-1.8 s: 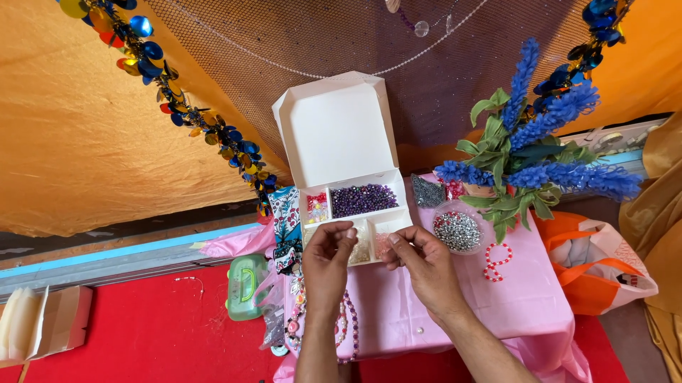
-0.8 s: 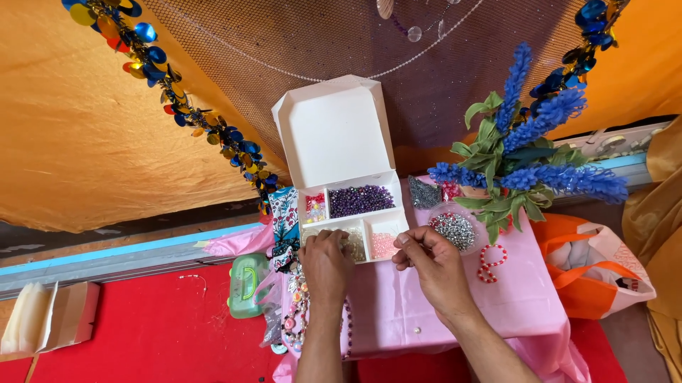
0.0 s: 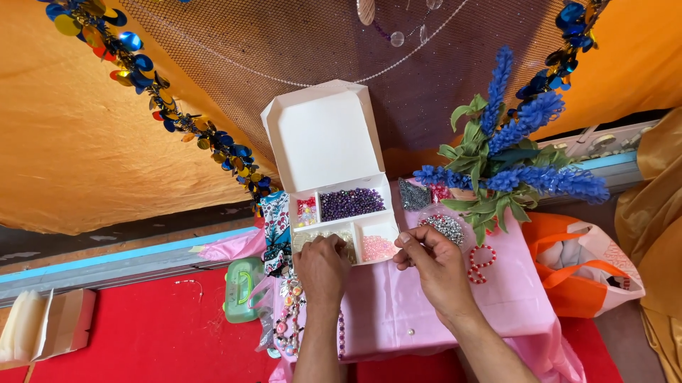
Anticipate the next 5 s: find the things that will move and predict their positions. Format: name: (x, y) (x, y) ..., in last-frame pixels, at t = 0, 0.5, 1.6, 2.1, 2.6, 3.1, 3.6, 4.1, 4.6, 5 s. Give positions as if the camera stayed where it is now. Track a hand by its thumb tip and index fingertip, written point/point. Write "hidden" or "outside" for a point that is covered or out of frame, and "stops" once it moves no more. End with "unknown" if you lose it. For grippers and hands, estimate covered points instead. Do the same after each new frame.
left hand: (339, 251)/(341, 249) (338, 239)/(339, 230) (332, 251)/(338, 232) (336, 247)/(335, 238) (342, 251)/(344, 233) (346, 251)/(347, 240) (339, 245)/(342, 240) (342, 258)/(348, 238) (337, 250)/(341, 234) (387, 260)/(386, 232)

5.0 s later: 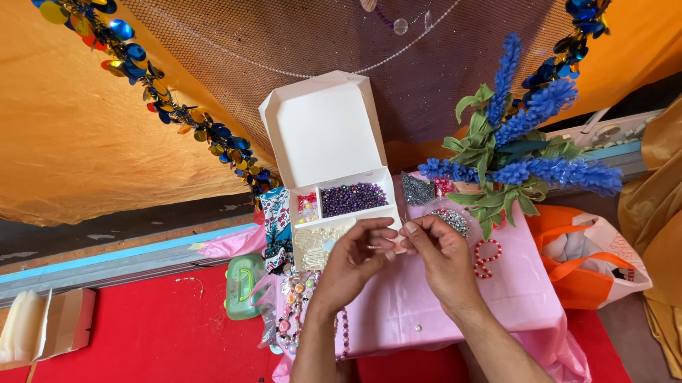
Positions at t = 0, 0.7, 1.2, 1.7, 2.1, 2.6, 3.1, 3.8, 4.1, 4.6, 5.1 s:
thin clear beading thread: (401, 234) (396, 235) (374, 245) (324, 263) (371, 241) (337, 246) (335, 227) (341, 208) (344, 217) (348, 252) (353, 254)
small white pearl bead: (417, 328) (417, 328) (417, 328) (434, 326) (435, 308) hidden hidden hidden hidden (422, 217) (422, 214)
left hand: (389, 255)/(387, 227) (393, 237)/(396, 231) (366, 225)/(370, 226) (231, 239)/(235, 238) (346, 226)/(351, 227) (283, 218)/(284, 215) (243, 231)/(244, 230) (251, 226)/(251, 224) (252, 226)/(252, 223) (257, 224)/(257, 221) (268, 222)/(271, 220)
right hand: (410, 230)/(403, 233) (401, 240)/(396, 242) (385, 258)/(379, 262) (411, 272)/(403, 279) (389, 251)/(386, 252) (391, 265)/(389, 275) (421, 220)/(410, 218) (428, 219)/(426, 210) (435, 215)/(429, 205) (422, 225)/(422, 207) (423, 223)/(418, 201)

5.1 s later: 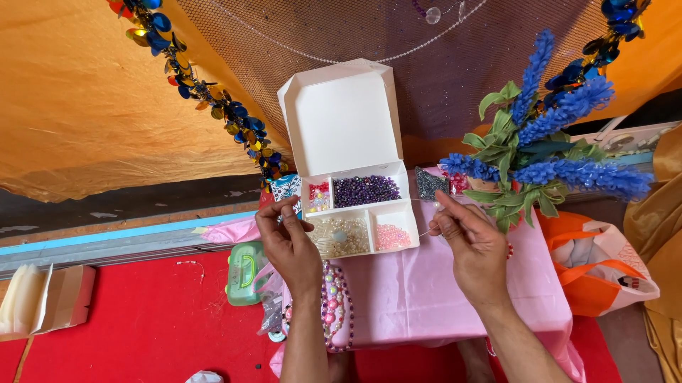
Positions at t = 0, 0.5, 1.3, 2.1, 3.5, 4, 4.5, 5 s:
thin clear beading thread: (368, 245) (401, 233) (400, 234) (417, 230) (386, 255) (377, 256) (388, 264) (387, 233)
left hand: (283, 207)/(286, 205) (378, 218)/(384, 218) (393, 229)/(397, 229) (399, 234)/(403, 234) (381, 236)/(383, 238) (370, 234)/(373, 232) (388, 248)/(390, 250) (345, 214)/(351, 213)
right hand: (441, 218)/(437, 195) (421, 229)/(417, 219) (412, 235)/(408, 224) (436, 218)/(437, 210) (456, 228)/(454, 216) (442, 232)/(413, 250) (401, 252)/(397, 250) (424, 229)/(418, 233)

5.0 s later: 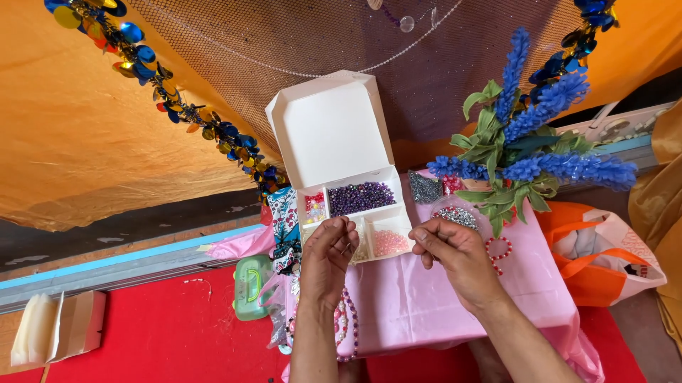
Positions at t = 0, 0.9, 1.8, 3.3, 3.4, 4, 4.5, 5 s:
thin clear beading thread: (382, 238) (398, 221) (411, 233) (396, 248) (390, 259) (351, 268) (405, 231) (429, 254)
left hand: (339, 223)/(345, 221) (361, 233)/(365, 225) (348, 238)/(351, 229) (330, 221)/(331, 211) (332, 221)/(332, 211) (293, 219)/(293, 208) (396, 231)/(397, 219) (422, 267)/(432, 250)
right hand: (417, 232)/(412, 237) (464, 214)/(454, 214) (526, 237)/(518, 242) (499, 287)/(493, 295) (457, 311)/(455, 313) (411, 328)/(409, 331) (421, 222)/(404, 217) (429, 223)/(417, 220)

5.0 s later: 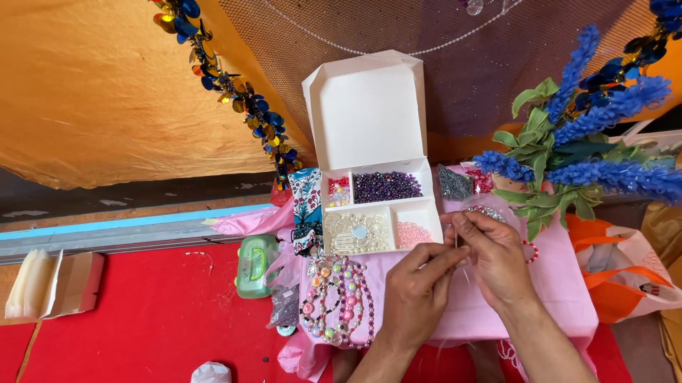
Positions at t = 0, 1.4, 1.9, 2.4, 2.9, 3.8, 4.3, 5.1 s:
thin clear beading thread: (458, 253) (429, 255) (418, 252) (414, 254) (411, 253) (418, 246) (418, 249) (422, 250)
left hand: (452, 266)/(466, 249) (428, 252)/(428, 243) (418, 241)/(422, 234) (418, 241)/(418, 233) (416, 240)/(415, 234) (415, 240)/(421, 233) stops
right hand: (460, 222)/(446, 218) (428, 263)/(427, 270) (422, 259)/(421, 270) (421, 264)/(421, 275) (411, 263)/(408, 261) (422, 248)/(412, 249) (417, 256)/(409, 254) (424, 250)/(415, 253)

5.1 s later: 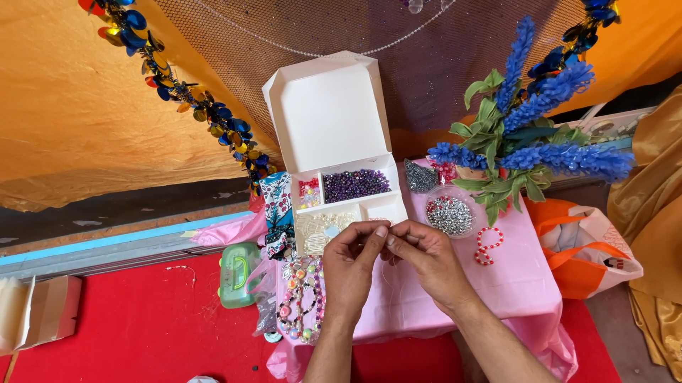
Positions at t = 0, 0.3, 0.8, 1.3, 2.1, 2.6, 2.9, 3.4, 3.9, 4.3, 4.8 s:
thin clear beading thread: (387, 240) (386, 242) (383, 245) (378, 240) (368, 224) (358, 213) (357, 213) (358, 211) (347, 216) (352, 219) (342, 207)
left hand: (383, 234)/(388, 227) (384, 233)/(387, 225) (382, 234)/(380, 220) (376, 232)/(378, 227) (336, 215)/(339, 206) (281, 214)/(278, 206) (284, 209)/(282, 203) (274, 210)/(272, 205) (264, 212)/(263, 206) (272, 217)/(271, 212) (252, 211)/(252, 206)
right hand: (389, 241)/(381, 243) (387, 245)/(380, 244) (386, 246)/(378, 244) (382, 248)/(375, 247) (403, 227)/(396, 228) (439, 207)/(431, 206) (438, 208)/(430, 207) (440, 206)/(432, 204) (429, 213)/(421, 210) stops

